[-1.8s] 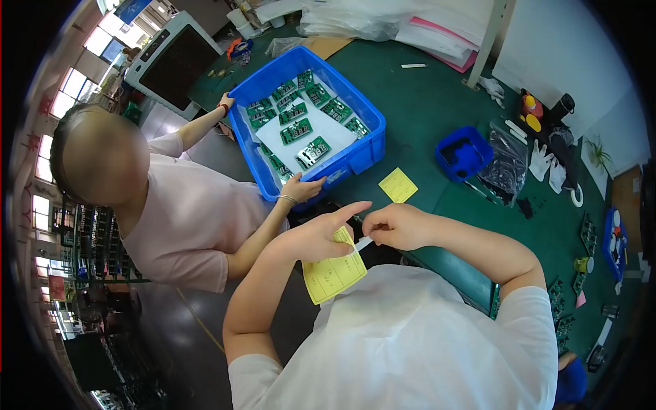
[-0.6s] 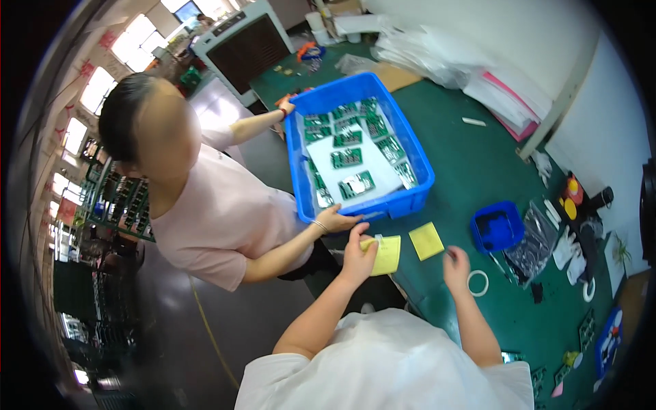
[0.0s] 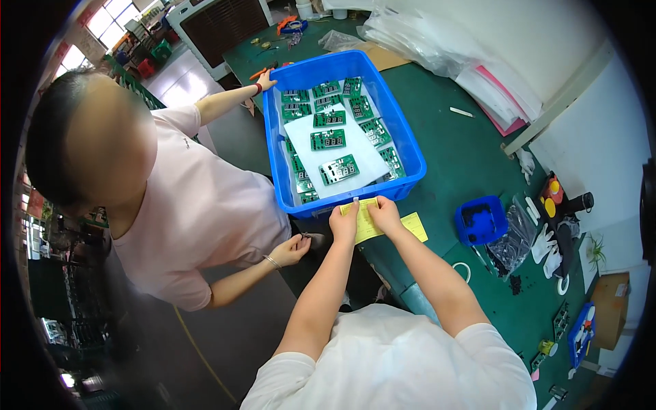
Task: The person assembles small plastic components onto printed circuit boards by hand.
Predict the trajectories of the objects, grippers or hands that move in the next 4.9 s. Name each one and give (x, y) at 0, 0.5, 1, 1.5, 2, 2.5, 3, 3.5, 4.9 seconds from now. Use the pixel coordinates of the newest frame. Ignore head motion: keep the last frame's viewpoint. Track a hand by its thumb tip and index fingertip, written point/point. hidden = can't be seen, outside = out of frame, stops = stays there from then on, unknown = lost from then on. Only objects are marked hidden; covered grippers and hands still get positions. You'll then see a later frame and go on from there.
yellow paper label: (366, 220) (366, 219) (357, 219) (346, 216) (323, 205) hidden hidden hidden hidden
thin white tape roll: (461, 272) (461, 272) (461, 272) (461, 272) (464, 274) (457, 282) (531, 256) hidden (533, 225)
yellow notepad: (414, 228) (414, 228) (414, 228) (414, 228) (414, 228) (411, 229) (424, 229) (412, 198) (412, 198)
small blue parts bin: (481, 220) (481, 220) (481, 220) (481, 220) (481, 220) (481, 220) (481, 220) (480, 217) (511, 154)
left hand: (356, 201)/(352, 207) (354, 197)/(351, 202) (351, 201)/(351, 201) (346, 248)/(347, 251) (355, 272)/(353, 275) (391, 234)/(383, 214) (414, 233)/(408, 227) (449, 230)/(444, 233) (423, 189)/(416, 183)
right hand: (368, 206)/(368, 207) (367, 202)/(365, 201) (359, 203)/(351, 194) (342, 203)/(348, 198) (448, 284)/(451, 280) (449, 297)/(450, 294) (530, 269)/(532, 267) (543, 254)/(547, 252) (488, 365)/(490, 365)

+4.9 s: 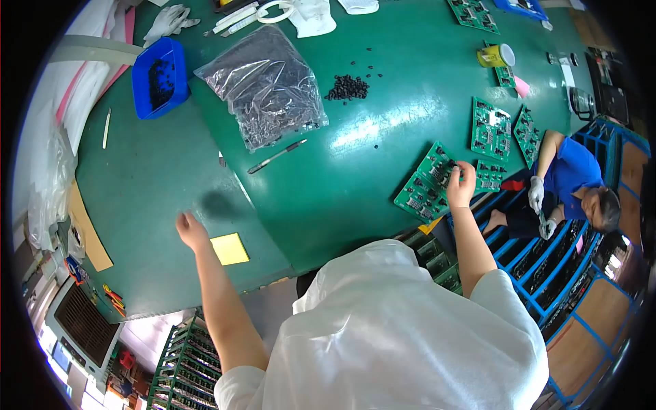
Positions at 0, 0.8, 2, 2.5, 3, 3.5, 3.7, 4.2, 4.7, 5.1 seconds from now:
large green circuit board panel: (428, 184) (414, 195) stops
green rack cart with hinged shelves: (436, 261) (436, 261) (436, 261) outside outside (349, 393) (347, 387) (343, 375) (341, 381) (327, 387)
left hand: (186, 213)/(182, 212) (257, 300)/(261, 290) (297, 267)/(294, 266) (290, 320)/(290, 317) (230, 315)/(231, 310) (239, 307)/(241, 299) (227, 309)/(228, 300) (191, 285)/(188, 276) (200, 299)/(199, 289) (201, 298)/(196, 296)
right hand: (455, 169)/(458, 164) (353, 272)/(358, 271) (326, 406)/(325, 400) (353, 407)/(348, 395) (332, 409)/(325, 400) outside outside outside outside outside

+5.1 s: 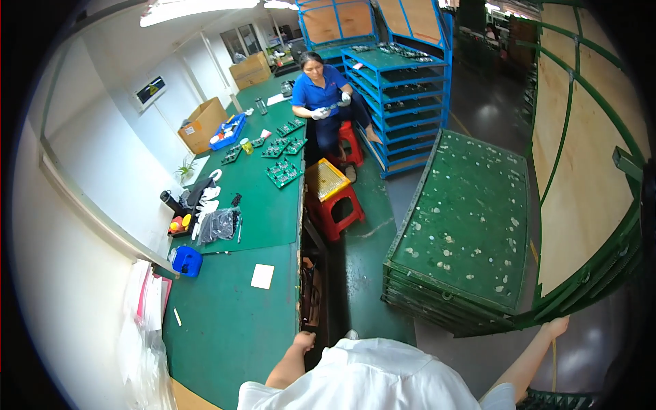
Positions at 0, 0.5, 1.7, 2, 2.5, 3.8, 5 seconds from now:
green rack cart with hinged shelves: (466, 225) (471, 209) (473, 214) (468, 210) (474, 232) (451, 226) (466, 206)
left hand: (316, 331)/(316, 337) (403, 231)/(395, 232) (414, 225)/(406, 229) (409, 233)/(407, 231) (388, 209)/(386, 212) (358, 212)/(355, 215) (361, 226)/(357, 227)
right hand: (570, 304)/(567, 299) (570, 323)/(569, 317) (543, 366)/(542, 360) (427, 324)/(417, 331) (402, 285)/(396, 294) (448, 205)/(469, 191) (437, 207)/(451, 200)

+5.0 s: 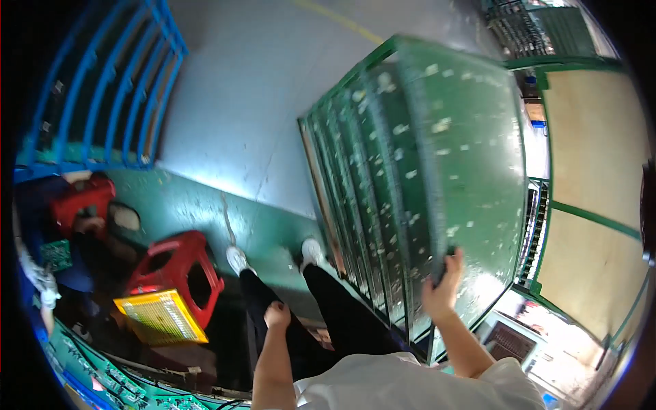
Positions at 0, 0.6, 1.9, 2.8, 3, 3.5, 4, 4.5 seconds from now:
green rack cart with hinged shelves: (430, 195) (424, 192) (391, 186) (399, 181) (411, 181) (399, 209) stops
small black plastic component: hidden hidden hidden hidden hidden hidden (354, 259) (337, 283)
left hand: (285, 305)/(281, 306) (266, 252)/(260, 251) (370, 147)/(354, 165) (599, 172)/(576, 136) (549, 174)/(545, 160) (346, 240)/(357, 253) (354, 232)/(359, 237) (350, 232)/(352, 241)
right hand: (432, 281)/(447, 257) (588, 285)/(610, 265) (316, 379)/(312, 376) (294, 347)/(293, 342) (238, 331)/(235, 327) (278, 255)/(277, 252) (301, 229)/(299, 228) (353, 262)/(354, 264)

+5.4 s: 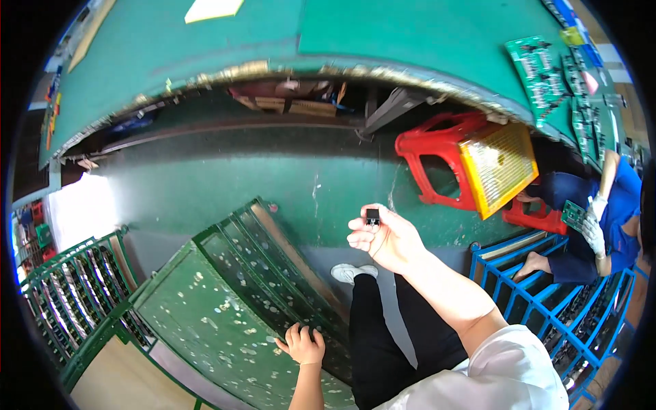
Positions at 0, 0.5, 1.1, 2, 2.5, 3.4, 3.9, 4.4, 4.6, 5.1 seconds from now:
green rack cart with hinged shelves: (231, 313) (231, 313) (231, 313) (231, 313) (231, 313) (231, 313) (231, 313) (231, 313) (231, 313) (230, 328)
small black plastic component: (372, 216) (535, 308) hidden hidden hidden (639, 216) (629, 222) hidden hidden hidden
left hand: (314, 331)/(307, 330) (328, 340)/(308, 329) (322, 333)/(310, 325) (422, 313)/(416, 298) (412, 316)/(404, 303) (392, 301)/(383, 290) (412, 264)/(407, 251) (422, 262)/(404, 249) (394, 279)/(374, 271) (350, 367)/(340, 363)
right hand: (385, 207)/(365, 209) (552, 290)/(542, 306) unknown

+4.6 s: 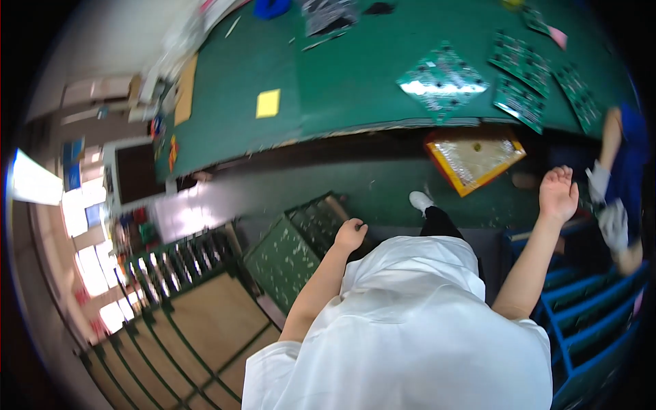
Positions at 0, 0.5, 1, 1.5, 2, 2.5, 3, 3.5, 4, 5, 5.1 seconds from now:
green rack cart with hinged shelves: (287, 256) (291, 283) (293, 298) (298, 299) (305, 306) (314, 288) (305, 279) (313, 274) (307, 288) (316, 264) (316, 264)
left hand: (365, 226)/(359, 223) (361, 292)/(358, 292) (372, 310)/(369, 301) (367, 310)/(367, 305) (316, 363)/(310, 360) (284, 379)/(274, 376) (365, 290)/(364, 283) (366, 293)/(366, 288) (299, 349)/(294, 347) (363, 304)/(361, 303) (361, 301)/(360, 300)
right hand: (575, 183)/(570, 171) (432, 178)/(424, 188) (492, 236)/(492, 238) (490, 280)/(492, 280) (466, 246)/(471, 246) (461, 227)/(466, 228) (484, 257)/(485, 259) (499, 268)/(502, 269) (444, 250)/(448, 250) (463, 240)/(467, 240) (465, 232)/(469, 232)

